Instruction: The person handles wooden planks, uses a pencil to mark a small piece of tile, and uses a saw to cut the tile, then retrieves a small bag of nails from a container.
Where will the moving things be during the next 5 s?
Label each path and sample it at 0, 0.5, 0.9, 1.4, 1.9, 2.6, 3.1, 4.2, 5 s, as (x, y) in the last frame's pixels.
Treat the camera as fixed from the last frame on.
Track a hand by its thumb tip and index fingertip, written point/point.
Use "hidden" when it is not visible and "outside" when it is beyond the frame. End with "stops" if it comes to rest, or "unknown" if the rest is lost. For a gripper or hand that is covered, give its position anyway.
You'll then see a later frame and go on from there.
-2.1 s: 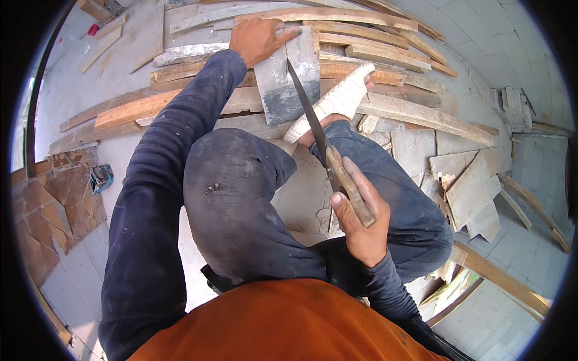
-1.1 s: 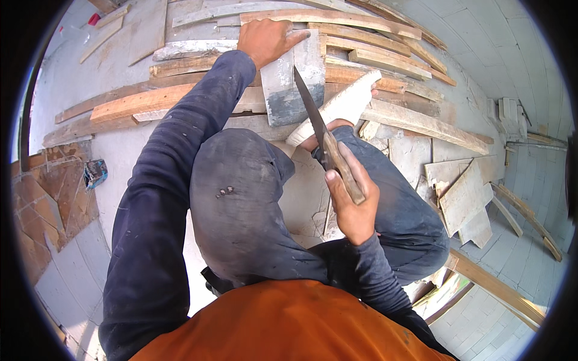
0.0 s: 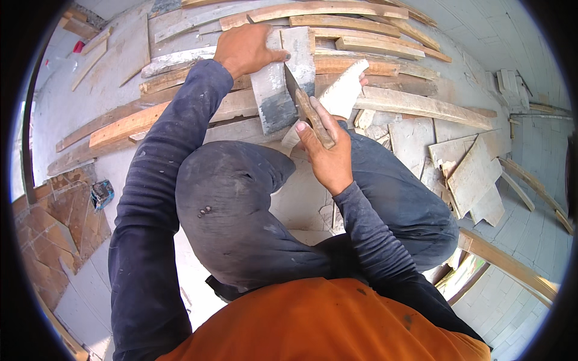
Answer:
hand saw with wooden handle: (303, 101) (298, 100) (293, 103) (297, 97) (316, 108) (404, 78) (431, 121) (492, 82) (296, 130)
grey paint-stained tile board: (282, 81) (274, 85) (264, 87) (279, 89) (300, 82) (280, 30) (334, 76) (273, 40) (252, 77)
left hand: (279, 55)/(262, 38) (284, 59)/(264, 43) (279, 60)/(260, 46) (283, 52)/(269, 36) (243, 35)/(228, 33) (245, 66)/(245, 56) (271, 81)/(295, 67) (268, 38)/(263, 18) (236, 51)/(232, 46)
right hand: (296, 124)/(308, 102) (301, 118)/(310, 97) (299, 135)/(310, 113) (299, 112)/(309, 93) (330, 138)/(335, 117) (389, 165)/(415, 118) (385, 145)/(416, 113) (465, 130)/(492, 89) (314, 186)/(321, 158)

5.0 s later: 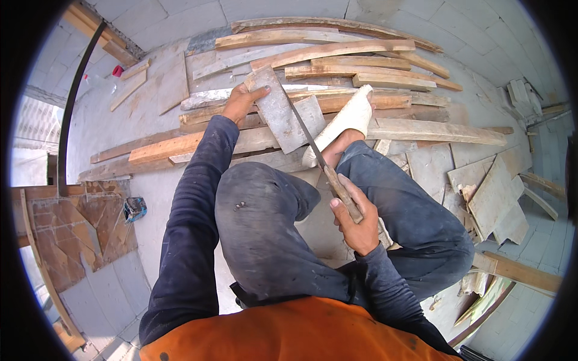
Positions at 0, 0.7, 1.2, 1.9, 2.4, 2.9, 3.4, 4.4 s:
hand saw with wooden handle: (318, 155) (318, 158) (316, 157) (294, 137) (297, 141) (305, 157) (312, 157) (290, 112)
grey paint-stained tile board: (282, 113) (287, 116) (286, 117) (266, 108) (264, 106) (264, 103) (267, 101) (261, 98)
left hand: (267, 91)/(264, 87) (279, 80)/(277, 81) (277, 78)/(275, 81) (258, 73)/(249, 74) (260, 71)/(248, 74) (259, 72)/(247, 76) (261, 70)/(249, 74) (266, 77)/(260, 80)
right hand: (334, 202)/(340, 179) (324, 191)/(332, 173) (324, 199)/(333, 178) (302, 170)/(311, 151) (304, 166)/(313, 148) (318, 192)/(326, 167) (321, 184)/(329, 162) (295, 129)/(303, 112)

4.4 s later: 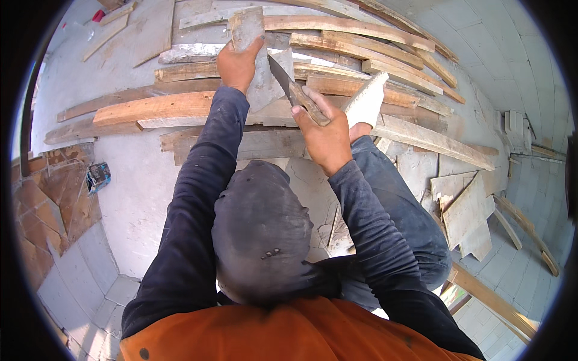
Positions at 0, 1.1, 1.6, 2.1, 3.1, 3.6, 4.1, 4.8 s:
hand saw with wooden handle: (294, 92) (310, 123) (312, 159) (308, 141) (291, 151) (287, 136) (290, 152) (280, 122)
grey paint-stained tile board: (257, 65) (264, 60) (259, 61) (261, 61) (251, 87) (250, 86) (247, 86) (251, 82)
left hand: (269, 41)/(258, 42) (270, 49)/(259, 53) (269, 58)/(257, 60) (269, 57)/(257, 60) (253, 88)/(235, 71) (255, 96)/(244, 78) (253, 98)/(242, 78) (258, 99)/(248, 80)
right hand: (298, 116)/(309, 95) (314, 158)/(324, 133) (322, 206)/(333, 175) (316, 168)/(326, 143) (299, 194)/(309, 164) (296, 185)/(307, 159) (301, 187)/(308, 160) (296, 171)/(302, 148)

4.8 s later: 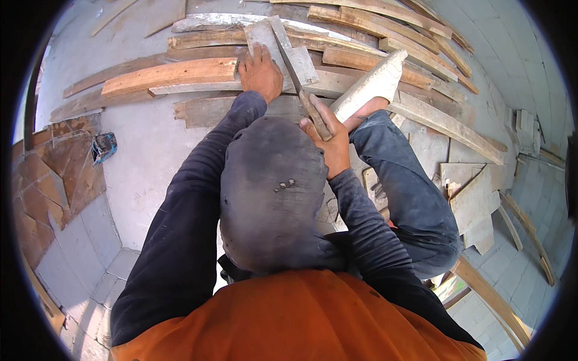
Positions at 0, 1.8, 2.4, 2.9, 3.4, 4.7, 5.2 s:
hand saw with wooden handle: (299, 88) (318, 161) (324, 158) (311, 122) (301, 79) (320, 102) (475, 126)
grey paint-stained tile board: (269, 52) (273, 60) (267, 58) (266, 56) (272, 51) (274, 57) outside
left hand: (276, 69)/(265, 50) (269, 66)/(261, 51) (271, 67)/(260, 50) (271, 71)/(260, 52) (276, 66)/(266, 46) (285, 62)/(267, 48) outside
right hand: (312, 138)/(319, 116) (327, 213)/(338, 188) (331, 195)/(338, 169) (322, 162)/(328, 138) (306, 107)/(314, 86) (320, 141)/(335, 108) (478, 231)/(493, 169)

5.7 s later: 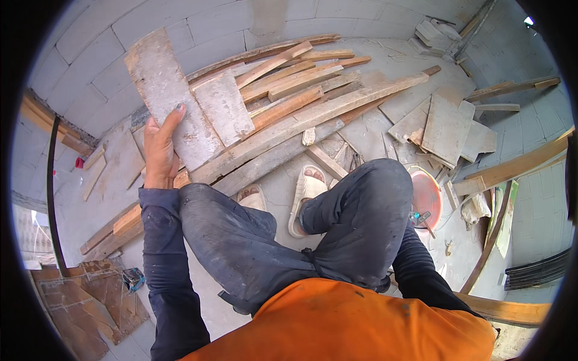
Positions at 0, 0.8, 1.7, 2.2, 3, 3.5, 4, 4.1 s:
grey paint-stained tile board: (174, 101) (311, 103) (254, 124) (300, 167) (250, 140) (252, 140) (256, 141) (259, 142)
small rectangular whitish tile piece: (223, 108) (334, 145) (396, 116) hidden hidden hidden hidden hidden
left hand: (179, 108)/(177, 99) (308, 138)/(303, 122) (260, 125)/(259, 127) (288, 180)/(284, 174) (251, 141)/(251, 144) (253, 141)/(253, 144) (255, 139)/(256, 145) (258, 139)/(258, 144)
right hand: (376, 181)/(385, 173) (313, 163)/(315, 151) (391, 123)/(383, 120) (393, 127)/(382, 137) (329, 124)/(311, 109) (327, 118)/(304, 112) (285, 112)/(284, 98) (276, 116)/(275, 110)

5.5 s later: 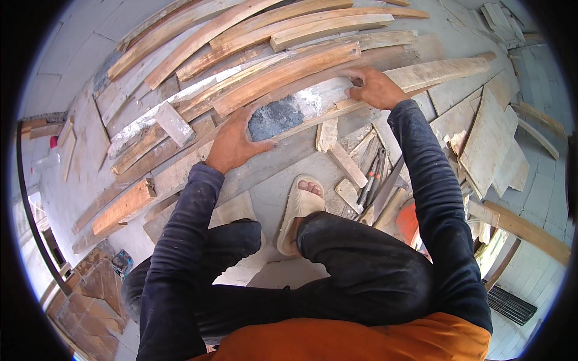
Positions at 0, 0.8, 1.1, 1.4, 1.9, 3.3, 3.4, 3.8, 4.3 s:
grey paint-stained tile board: (301, 109) (298, 109) (300, 108) (303, 107) (317, 99) (307, 106) (306, 106) (306, 82) (304, 102)
left hand: (273, 144)/(258, 102) (263, 126)/(258, 103) (263, 127)/(262, 107) (269, 123)/(266, 97) (308, 124)/(291, 88) (307, 127)/(292, 84) (301, 128)/(287, 86) (293, 103)/(276, 75) (295, 128)/(276, 95)
right hand: (350, 92)/(341, 71) (348, 101)/(340, 77) (346, 103)/(339, 77) (345, 105)/(339, 80) (341, 106)/(335, 80) (326, 124)/(312, 83) (329, 123)/(313, 83) (343, 104)/(334, 60) (340, 118)/(327, 74)

